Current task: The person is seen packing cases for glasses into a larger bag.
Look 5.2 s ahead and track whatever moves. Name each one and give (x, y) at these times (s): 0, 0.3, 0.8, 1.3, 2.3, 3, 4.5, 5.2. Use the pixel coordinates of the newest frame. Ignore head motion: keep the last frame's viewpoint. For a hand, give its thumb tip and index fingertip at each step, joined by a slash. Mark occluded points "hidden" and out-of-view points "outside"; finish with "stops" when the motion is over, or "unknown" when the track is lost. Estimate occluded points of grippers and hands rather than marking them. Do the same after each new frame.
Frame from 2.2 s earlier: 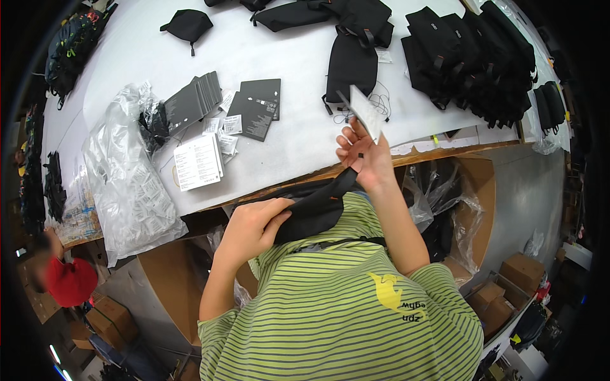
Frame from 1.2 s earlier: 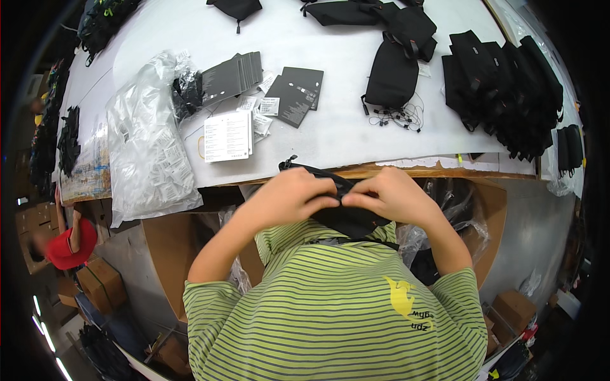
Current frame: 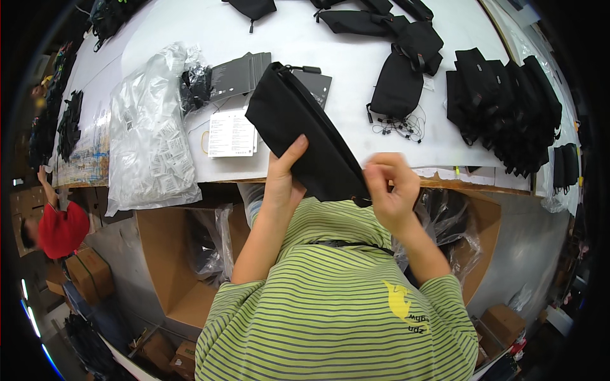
black zippered pouch: (305, 136) (333, 164) (316, 147) (322, 131) (511, 81) (495, 85) stops
gray and white hang tag: (232, 133) (232, 133) (232, 133) (232, 133) (232, 133) (228, 138) (343, 170) (388, 174)
black tag string: hidden hidden hidden hidden hidden hidden (364, 165) (395, 154)
left hand: (303, 141)/(304, 125) (332, 162)/(333, 147) (317, 139)/(323, 131) (292, 128)/(312, 120) (224, 134)/(197, 121) (217, 138)/(199, 129) (349, 175)/(350, 169) (392, 109)/(389, 105)
right hand: (355, 176)/(357, 165) (370, 133)/(358, 121) (352, 168)/(356, 164) (350, 184)/(332, 161) (515, 101)/(521, 92) (425, 122)/(426, 118) (366, 166)/(369, 159) (402, 160)/(400, 166)

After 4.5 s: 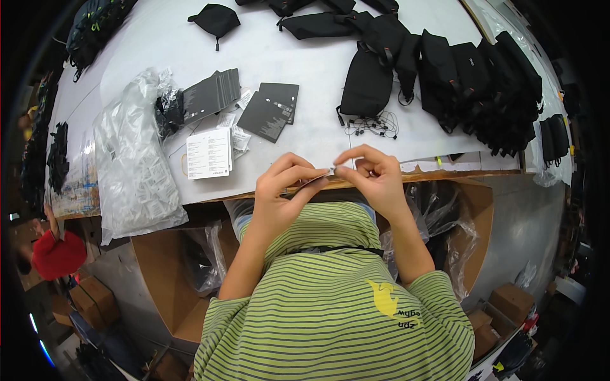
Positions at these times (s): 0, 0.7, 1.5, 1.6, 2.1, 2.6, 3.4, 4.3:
black zippered pouch: (386, 36) (386, 36) (370, 27) (364, 29) (338, 77) (327, 111) (306, 121) (289, 131)
gray and white hang tag: (313, 179) (364, 175) (379, 159) (379, 157) (375, 160) (347, 139) (320, 185) hidden
black tag string: (335, 170) (369, 153) (381, 133) (380, 132) (386, 137) (330, 157) (299, 165) (308, 176)
left hand: (321, 182)/(321, 176) (362, 108)/(358, 104) (336, 26)/(335, 32) (323, 26)/(325, 32) (306, 50)/(307, 60) (299, 147)/(290, 137) (285, 168)/(282, 167) (303, 179)/(302, 179)
right hand: (338, 171)/(340, 164) (377, 159)/(376, 165) (382, 139)/(381, 146) (381, 138)/(380, 145) (387, 144)/(387, 151) (329, 160)/(330, 156) (312, 177)/(312, 167) (309, 167)/(315, 171)

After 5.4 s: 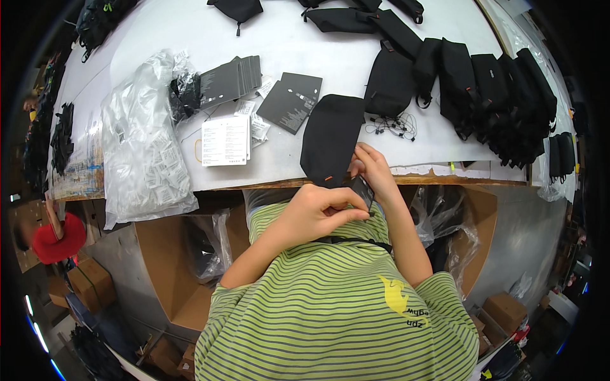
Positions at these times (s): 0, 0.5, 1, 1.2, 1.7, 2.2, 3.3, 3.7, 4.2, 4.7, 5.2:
black zippered pouch: (332, 139) (338, 167) (335, 184) (337, 193) (329, 195) (307, 215) (309, 217) (324, 192) (340, 217) (343, 207) (344, 214)
gray and white hang tag: (361, 192) (387, 217) (384, 226) (383, 230) (382, 232) (359, 242) (368, 144) (321, 175) (330, 179) (338, 182) hidden
left hand: (362, 215)/(359, 209) (310, 176)/(321, 170) (310, 186)/(323, 171) (305, 189)/(316, 176) (302, 194)/(313, 185) (289, 225)/(292, 208) (296, 240)/(287, 232) (315, 208)/(311, 191) (320, 218)/(316, 205) (317, 212)/(317, 211) (332, 223)/(329, 211)
right hand: (353, 145)/(345, 149) (347, 162)/(356, 159) (344, 182)/(352, 177) (336, 186)/(342, 181) (330, 189)/(336, 184) (371, 257)/(343, 212) (372, 133)/(363, 152) (324, 179)/(337, 174) (338, 222)/(342, 206) (362, 197)/(362, 192) (354, 212)/(353, 205)

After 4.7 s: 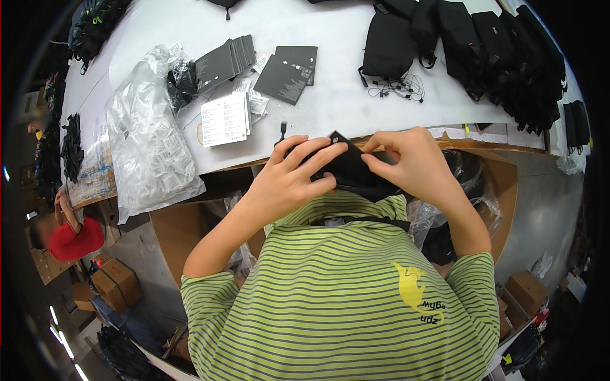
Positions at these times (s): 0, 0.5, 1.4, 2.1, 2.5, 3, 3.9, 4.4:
black zippered pouch: (351, 175) (353, 184) (343, 183) (339, 174) (333, 164) (334, 164) (319, 113) (331, 129)
small white desiccant packet: hidden hidden hidden hidden hidden (275, 103) (288, 130) hidden
left hand: (323, 183)/(323, 181) (341, 194)/(336, 181) (332, 199)/(328, 188) (261, 111)/(263, 106) (277, 100)/(282, 86) (269, 105)/(268, 95) (297, 136)/(300, 113) (315, 120)/(320, 109)
right hand: (370, 163)/(371, 158) (364, 181)/(363, 173) (355, 195)/(359, 189) (360, 198)/(365, 189) (362, 188)/(366, 182) (360, 186)/(365, 180) (345, 151)/(349, 142) (371, 111)/(352, 118)

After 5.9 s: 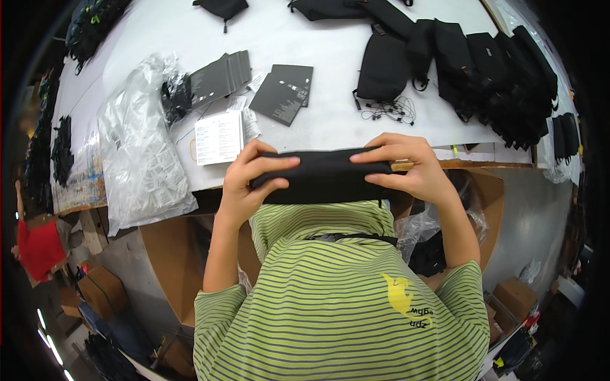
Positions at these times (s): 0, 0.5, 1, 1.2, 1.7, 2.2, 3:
black zippered pouch: (324, 176) (454, 52) (459, 43) stops
gray and white hang tag: (218, 139) (218, 139) (218, 139) (223, 136) (223, 134) (261, 141) (314, 171)
black tag string: hidden hidden hidden (409, 101) (428, 117) (414, 108) (351, 143)
left hand: (291, 184)/(294, 161) (203, 133)/(184, 121) (209, 135)/(189, 128) (208, 136)/(189, 127) (197, 135)/(186, 133) (242, 141)/(233, 128) (329, 165)/(321, 155)
right hand: (370, 174)/(359, 151) (488, 72)/(488, 63) (413, 116)/(416, 110) (409, 106)/(413, 100) (441, 125)/(445, 122) (414, 108)/(420, 105) (341, 158)/(346, 149)

